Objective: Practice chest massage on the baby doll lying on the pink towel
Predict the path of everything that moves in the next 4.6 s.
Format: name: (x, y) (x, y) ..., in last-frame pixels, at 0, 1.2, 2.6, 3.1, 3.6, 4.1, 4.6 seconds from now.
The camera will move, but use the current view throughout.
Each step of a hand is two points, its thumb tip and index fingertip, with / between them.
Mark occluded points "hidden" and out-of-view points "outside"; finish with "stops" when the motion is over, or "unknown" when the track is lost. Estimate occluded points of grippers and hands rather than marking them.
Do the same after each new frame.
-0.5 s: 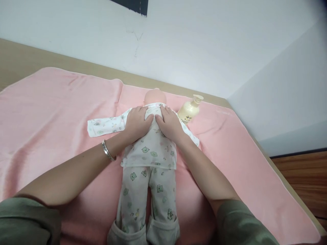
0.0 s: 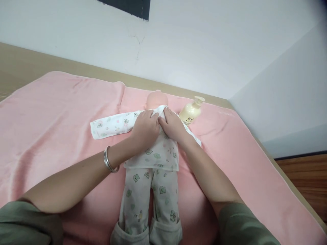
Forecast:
baby doll in white patterned pajamas: (153, 154) (153, 153) (152, 153) (153, 153) (153, 153) (152, 153) (159, 151)
left hand: (154, 119)/(156, 123) (154, 120)/(156, 123) (151, 116)/(153, 116) (150, 117)/(151, 121) (150, 117)/(150, 121) (152, 116)/(153, 119) (184, 106)/(179, 96)
right hand: (160, 116)/(160, 112) (160, 115)/(161, 114) (155, 124)/(153, 112) (158, 122)/(155, 107) (159, 121)/(151, 107) (154, 125)/(149, 114) (182, 112)/(176, 111)

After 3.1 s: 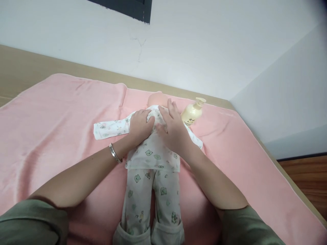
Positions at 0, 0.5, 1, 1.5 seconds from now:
baby doll in white patterned pajamas: (154, 154) (154, 154) (154, 154) (160, 153)
left hand: (151, 118)/(152, 122) (151, 118)/(151, 122) (153, 118)/(154, 120) (185, 108)/(179, 97)
right hand: (159, 124)/(156, 108) (160, 123)/(152, 109) (155, 126)/(150, 116) (183, 114)/(176, 112)

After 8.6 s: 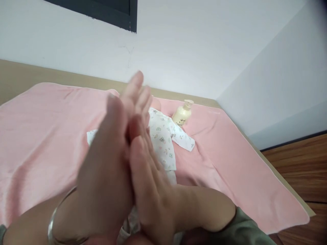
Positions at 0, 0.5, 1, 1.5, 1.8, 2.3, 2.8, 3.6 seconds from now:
baby doll in white patterned pajamas: (158, 151) (158, 151) (147, 154) stops
left hand: (98, 89)/(134, 69) (145, 111)/(147, 107) (144, 121)/(147, 116) (148, 125)/(147, 117) (146, 121)/(146, 123) (149, 127)/(149, 129) (151, 128)/(151, 129) (146, 127)/(146, 133)
right hand: (92, 215)/(134, 143) (152, 121)/(142, 109) (154, 123)/(151, 115) (154, 121)/(154, 112) (151, 129)/(152, 119) (154, 125)/(154, 119) (155, 120)/(155, 118) (154, 127)/(155, 125)

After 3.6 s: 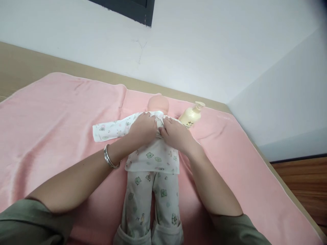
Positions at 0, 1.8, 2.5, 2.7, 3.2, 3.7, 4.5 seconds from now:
right hand: (161, 127)/(161, 124) (162, 120)/(159, 120) (164, 118)/(160, 120) (162, 123)/(160, 126) (162, 120)/(161, 120) (161, 119)/(160, 120) (160, 120)/(160, 112)

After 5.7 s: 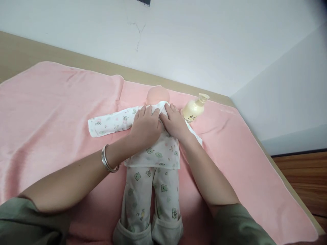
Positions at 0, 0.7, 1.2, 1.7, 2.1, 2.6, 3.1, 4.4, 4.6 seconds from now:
left hand: (156, 119)/(159, 115) (153, 116)/(155, 120) (155, 116)/(156, 120) (152, 112)/(152, 115) (153, 115)/(151, 120) (152, 114)/(152, 113) stops
right hand: (160, 113)/(161, 106) (160, 114)/(159, 110) (161, 114)/(159, 107) (159, 115)/(157, 109) (160, 114)/(160, 108) (160, 116)/(159, 112) (158, 115)/(161, 112) (159, 118)/(157, 106) (158, 119)/(154, 105)

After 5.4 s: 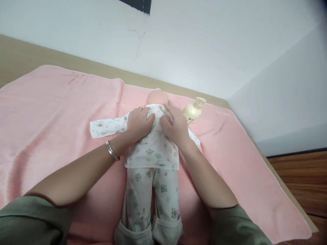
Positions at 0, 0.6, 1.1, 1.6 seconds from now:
left hand: (151, 115)/(150, 117) (154, 102)/(158, 109) (195, 79)/(205, 85) (172, 85)/(182, 93)
right hand: (163, 117)/(159, 105) (173, 113)/(166, 99) (191, 99)/(190, 92) (191, 101)/(185, 105)

